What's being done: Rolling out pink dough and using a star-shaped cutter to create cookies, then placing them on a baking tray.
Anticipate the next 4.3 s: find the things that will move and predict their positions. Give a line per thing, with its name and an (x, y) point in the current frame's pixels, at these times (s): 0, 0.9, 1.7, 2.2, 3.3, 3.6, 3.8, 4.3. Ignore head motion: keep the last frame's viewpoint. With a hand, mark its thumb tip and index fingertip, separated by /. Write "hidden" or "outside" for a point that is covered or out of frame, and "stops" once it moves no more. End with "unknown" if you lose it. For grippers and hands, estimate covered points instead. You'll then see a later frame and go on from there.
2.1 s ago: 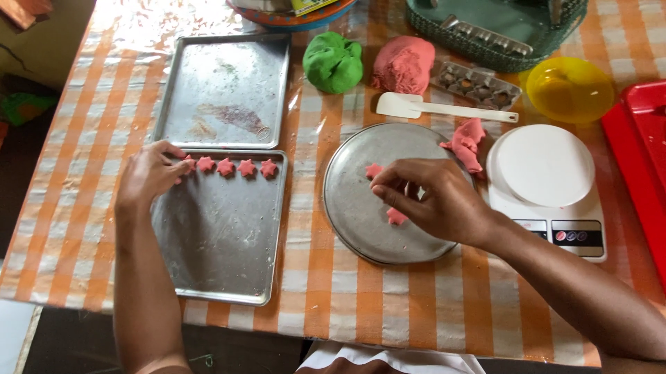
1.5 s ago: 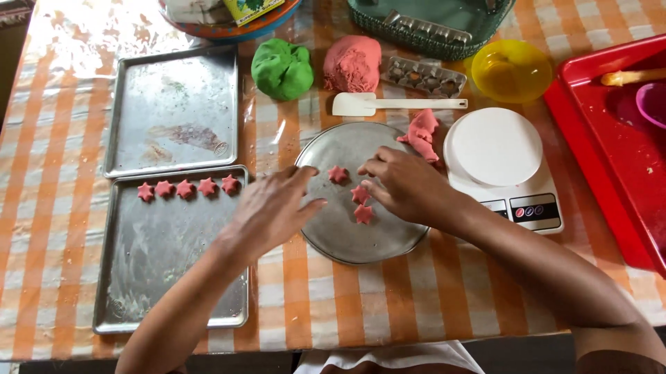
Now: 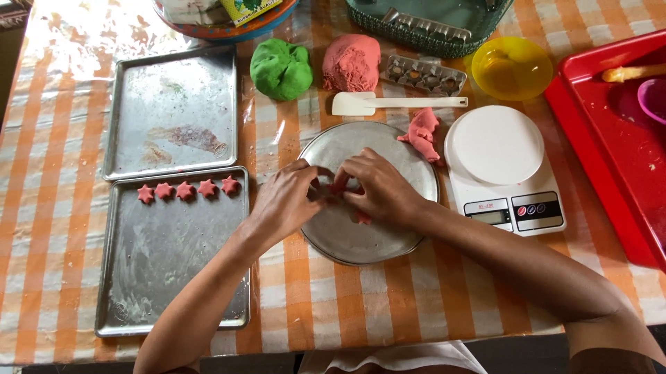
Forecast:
pink star-shaped cookie: (338, 182) (208, 186) (124, 197) stops
pink star-shaped cookie: (359, 195) (359, 195) (359, 195) (360, 194) (344, 194) (327, 186) (242, 195) (230, 208)
left hand: (331, 202)/(322, 181) (204, 193)/(212, 182) (125, 192)/(114, 188) (319, 214)/(311, 181) (351, 203)/(351, 190) (326, 195)/(326, 186) (241, 205)/(243, 203) (229, 214)/(232, 207)
right hand: (340, 198)/(338, 193) (321, 202)/(316, 203) (361, 191)/(360, 187) (368, 199)/(366, 185) (354, 200)/(349, 190) (364, 186)/(358, 172) (374, 179)/(365, 169) (372, 183)/(363, 179)

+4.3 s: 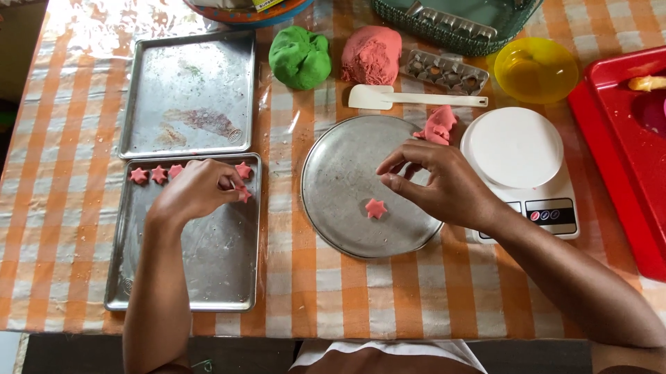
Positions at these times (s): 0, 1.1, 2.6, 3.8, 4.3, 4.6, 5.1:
pink star-shaped cookie: (376, 209) (376, 209) (354, 189) (218, 191) stops
left hand: (241, 200)/(244, 193) (270, 187)/(270, 174) (365, 202)/(357, 188) (215, 185)/(213, 192) (212, 185)/(209, 183) (214, 175)/(205, 170) (360, 215)/(353, 195)
right hand: (387, 178)/(378, 174) (386, 197)/(383, 185) (362, 194)/(364, 185) (388, 195)/(379, 192) (400, 184)/(393, 179) (462, 111)/(463, 113) (444, 157)/(428, 131)

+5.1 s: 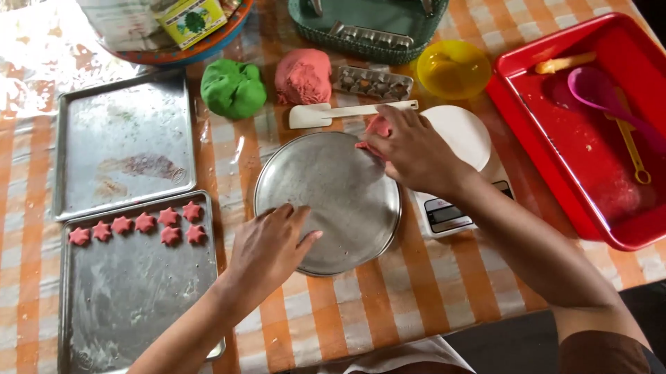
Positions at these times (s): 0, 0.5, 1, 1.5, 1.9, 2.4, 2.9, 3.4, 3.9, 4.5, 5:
small piece of pink scrap dough: (377, 133) (379, 132) (387, 133) (343, 178) (359, 151) (373, 163) (377, 154) (400, 141) (366, 126) (381, 140) (389, 165)
left hand: (315, 235)/(306, 216) (313, 226)/(307, 210) (314, 221)/(313, 209) (313, 225)/(312, 211) (311, 219)/(311, 206) (376, 203)/(348, 146) (379, 162)/(370, 165) (373, 198)/(371, 174) (337, 211)/(337, 190) (331, 231)/(335, 216) (334, 222)/(339, 209)
right hand: (386, 163)/(367, 141) (386, 150)/(378, 133) (385, 99)/(388, 100) (335, 190)/(335, 171) (351, 149)/(344, 142) (368, 120)/(352, 148) (378, 125)/(348, 125) (385, 117)/(369, 131) (366, 126)/(353, 108) (369, 124)/(363, 122) (370, 122)/(384, 165)

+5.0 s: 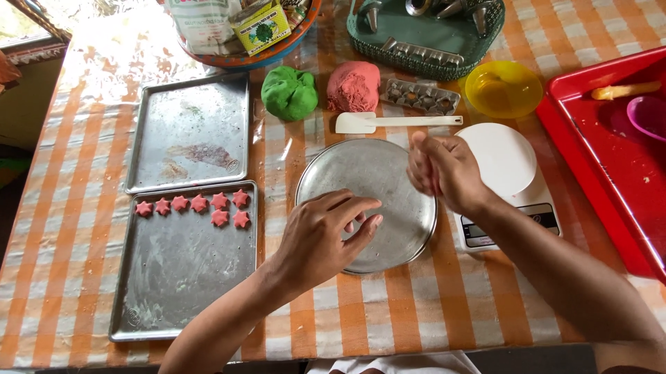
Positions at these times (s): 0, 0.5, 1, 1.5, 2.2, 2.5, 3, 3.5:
small piece of pink scrap dough: (430, 171) (423, 146) (438, 162) (465, 98) (512, 111) (505, 110) (496, 137) (488, 143)
left hand: (373, 216)/(380, 206) (371, 215)/(377, 205) (374, 218)/(380, 208) (426, 247)/(430, 223) (519, 264)/(522, 216) (523, 299)/(522, 269) (482, 330)/(481, 319) (480, 327)/(479, 318)
right hand: (416, 130)/(424, 172) (431, 118)/(401, 127) (442, 113)/(430, 156) (477, 89)/(449, 87) (519, 60)/(505, 117) (485, 131)/(490, 105) (487, 156)/(492, 127) (479, 162)/(488, 134)

